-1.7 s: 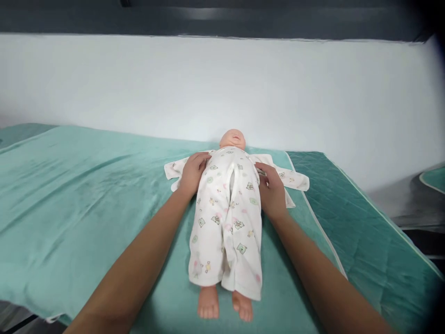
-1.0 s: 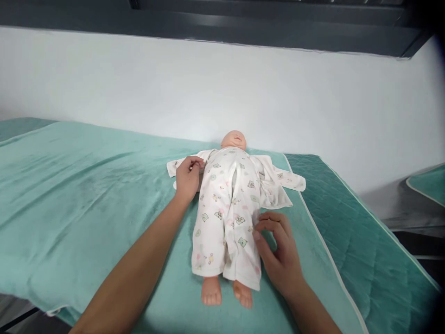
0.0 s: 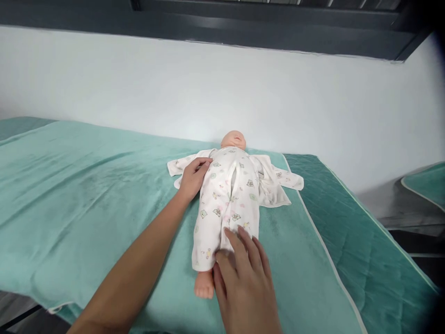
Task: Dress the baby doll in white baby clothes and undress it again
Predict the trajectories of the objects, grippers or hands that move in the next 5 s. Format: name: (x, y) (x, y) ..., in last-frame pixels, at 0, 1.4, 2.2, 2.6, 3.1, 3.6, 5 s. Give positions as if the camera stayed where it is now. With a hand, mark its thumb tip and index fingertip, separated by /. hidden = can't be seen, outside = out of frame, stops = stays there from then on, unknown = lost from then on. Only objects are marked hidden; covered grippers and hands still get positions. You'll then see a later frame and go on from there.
white patterned baby pants: (229, 209) (225, 212) (229, 207) (232, 200) (235, 199) (234, 211) (233, 219)
left hand: (208, 163)/(213, 161) (209, 162)/(214, 161) (209, 187)/(215, 191) (215, 187)/(222, 179) (219, 185)/(223, 174) (197, 206)/(200, 212) (179, 196)/(183, 189)
right hand: (224, 260)/(218, 258) (255, 298)/(256, 289) (248, 205)/(244, 205) (247, 209)/(239, 203) (248, 211)/(243, 206) (251, 212)/(242, 211) (293, 210)/(288, 200)

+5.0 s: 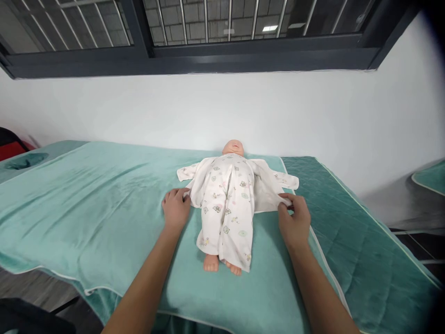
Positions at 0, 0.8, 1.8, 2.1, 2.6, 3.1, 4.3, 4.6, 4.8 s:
white patterned baby shirt: (258, 183) (257, 183) (246, 176) (245, 175) (234, 168) (225, 177) (235, 175) stops
right hand: (282, 204)/(278, 196) (274, 194)/(278, 184) (253, 175)/(258, 184) (259, 175)/(265, 181) (236, 171)/(233, 175) (225, 169)/(225, 162) (234, 184)/(247, 190) (240, 192)/(246, 196) (232, 195)/(240, 200)

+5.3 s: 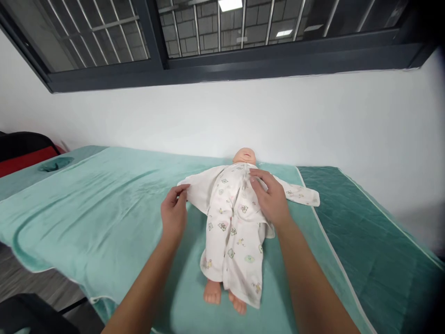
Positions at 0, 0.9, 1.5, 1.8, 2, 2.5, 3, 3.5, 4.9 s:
left hand: (186, 194)/(191, 189) (236, 163)/(236, 160) (240, 158)/(242, 162) (239, 160)/(241, 165) (240, 162)/(242, 164) (237, 161)/(239, 162) (237, 161)/(238, 162) (238, 161)/(241, 162) (241, 164)/(242, 161)
right hand: (253, 179)/(248, 176) (243, 182)/(241, 170) (261, 175)/(261, 166) (244, 183)/(246, 169) (240, 187)/(243, 169) (248, 174)/(245, 168) (245, 165)/(246, 170) (245, 160)/(242, 162) (242, 168)/(244, 163)

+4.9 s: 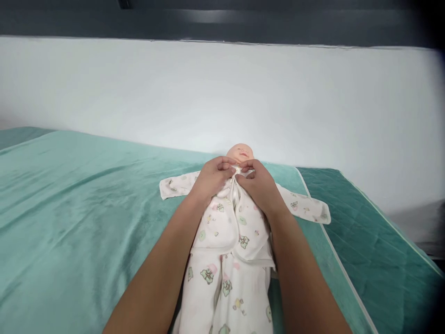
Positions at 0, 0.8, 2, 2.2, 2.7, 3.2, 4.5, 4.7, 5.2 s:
white patterned baby shirt: (234, 211) (235, 213) (237, 217) stops
left hand: (237, 170)/(238, 165) (229, 168)/(238, 165) (236, 186)/(237, 190) (238, 186)/(238, 192) (243, 192)/(243, 196) (232, 185)/(234, 189) (238, 195)/(235, 182) (238, 196)/(235, 182) (243, 190)/(252, 182)
right hand: (239, 176)/(241, 168) (246, 183)/(245, 171) (249, 193)/(245, 186) (243, 194)/(243, 187) (241, 201)/(238, 187) (243, 198)/(240, 188) (245, 196)/(240, 188) (245, 193)/(242, 193) (250, 193)/(242, 191)

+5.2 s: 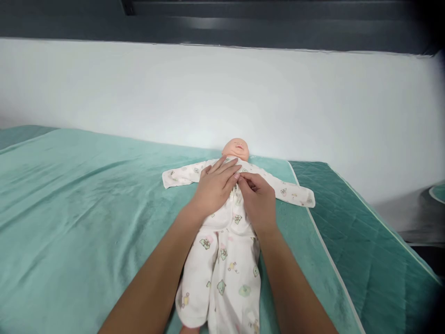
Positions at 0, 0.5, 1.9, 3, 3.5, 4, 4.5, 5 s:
left hand: (235, 175)/(244, 169) (234, 169)/(241, 162) (232, 169)/(238, 161) (229, 192)/(226, 197) (232, 192)/(229, 197) (231, 192)/(229, 197) stops
right hand: (242, 177)/(235, 177) (238, 180)/(238, 165) (238, 181)/(237, 166) (233, 202)/(242, 204) (247, 191)/(247, 197) (238, 197)/(238, 198) (234, 201)/(235, 196) (233, 203)/(234, 194)

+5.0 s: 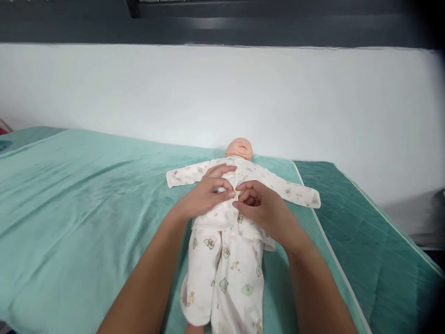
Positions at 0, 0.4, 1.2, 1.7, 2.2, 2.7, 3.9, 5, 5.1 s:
left hand: (237, 194)/(233, 200) (240, 195)/(235, 201) (235, 194)/(233, 194) (234, 191)/(236, 193) (235, 192)/(235, 193) (236, 195)/(236, 194) (238, 197)/(240, 193) stops
right hand: (237, 202)/(238, 193) (234, 206)/(232, 196) (239, 193)/(238, 196) (238, 192)/(239, 195) (239, 192)/(240, 196) (240, 191)/(240, 194) (243, 185)/(243, 189) stops

